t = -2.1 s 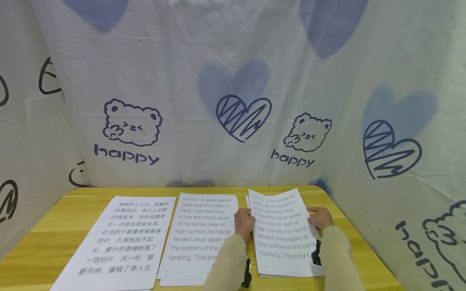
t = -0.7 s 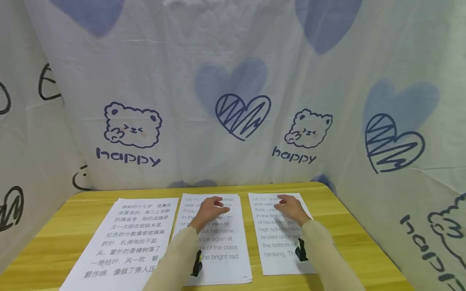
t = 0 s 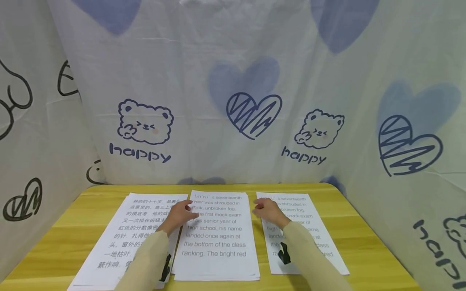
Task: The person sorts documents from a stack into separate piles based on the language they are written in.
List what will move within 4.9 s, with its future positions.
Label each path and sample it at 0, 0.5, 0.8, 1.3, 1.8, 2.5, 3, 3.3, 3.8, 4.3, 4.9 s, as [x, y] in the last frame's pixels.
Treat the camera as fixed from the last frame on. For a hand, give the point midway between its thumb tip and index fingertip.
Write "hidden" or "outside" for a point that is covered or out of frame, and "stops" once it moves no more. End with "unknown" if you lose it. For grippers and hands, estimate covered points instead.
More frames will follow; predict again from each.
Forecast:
white sheet with English text: [218, 231] [218, 231] [218, 231] [218, 231] [219, 230] [220, 222] [226, 205] [232, 203] [258, 208] [281, 221] [293, 231]
left hand: [195, 206] [194, 214] [194, 214] [192, 210] [192, 210] [190, 202] [193, 189] [200, 186] [224, 191] [245, 202] [258, 210]
right hand: [251, 204] [250, 207] [247, 211] [249, 215] [247, 216] [248, 199] [254, 186] [260, 184] [280, 187] [303, 203] [314, 209]

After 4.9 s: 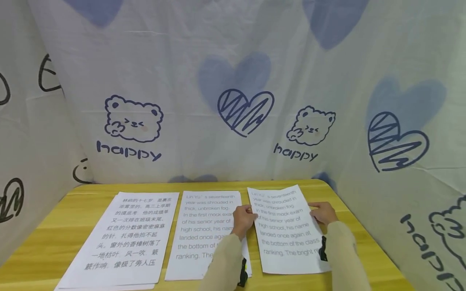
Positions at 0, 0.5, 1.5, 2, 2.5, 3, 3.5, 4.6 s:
left hand: [250, 207] [259, 214] [257, 202] [223, 202] [188, 200] [182, 209] [182, 215] unknown
right hand: [305, 206] [306, 205] [277, 196] [257, 200] [241, 205] [237, 211] [237, 213] [237, 215]

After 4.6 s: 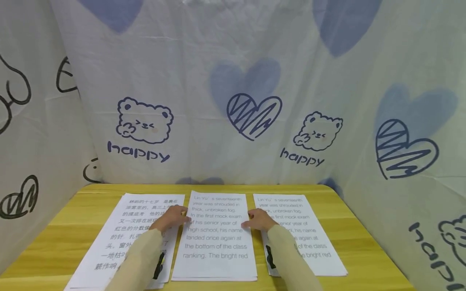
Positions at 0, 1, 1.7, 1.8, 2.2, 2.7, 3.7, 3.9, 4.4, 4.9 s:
white sheet with English text: [216, 232] [221, 217] [249, 215] [255, 216] [272, 217] [291, 228] [295, 231] stops
right hand: [243, 218] [249, 200] [273, 196] [277, 197] [296, 200] [312, 208] [316, 216] [315, 213] [313, 209] [286, 205]

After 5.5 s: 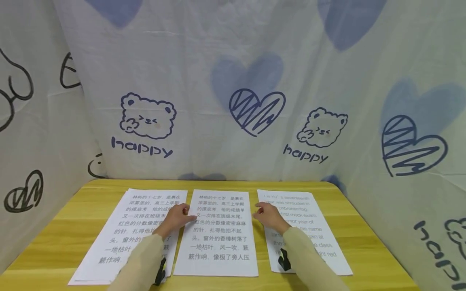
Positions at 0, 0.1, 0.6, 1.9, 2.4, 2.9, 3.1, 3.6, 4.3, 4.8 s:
white sheet with Chinese text: [218, 229] [218, 229] [218, 229] [219, 229] [219, 229] [218, 226] [219, 225] [218, 224] [212, 203] [182, 203]
left hand: [193, 211] [193, 213] [193, 214] [197, 214] [194, 207] [194, 202] [194, 201] [191, 202] [184, 182] [158, 181]
right hand: [252, 207] [250, 208] [248, 213] [244, 217] [244, 213] [244, 212] [244, 211] [247, 200] [246, 181] [222, 181]

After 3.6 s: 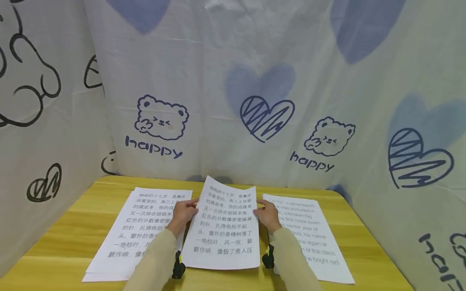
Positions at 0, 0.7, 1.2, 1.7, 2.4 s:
white sheet with Chinese text: [225, 223] [221, 203] [194, 201] [169, 214] hidden
left hand: [198, 202] [192, 183] [168, 180] [142, 192] unknown
right hand: [253, 203] [252, 184] [229, 183] [205, 194] unknown

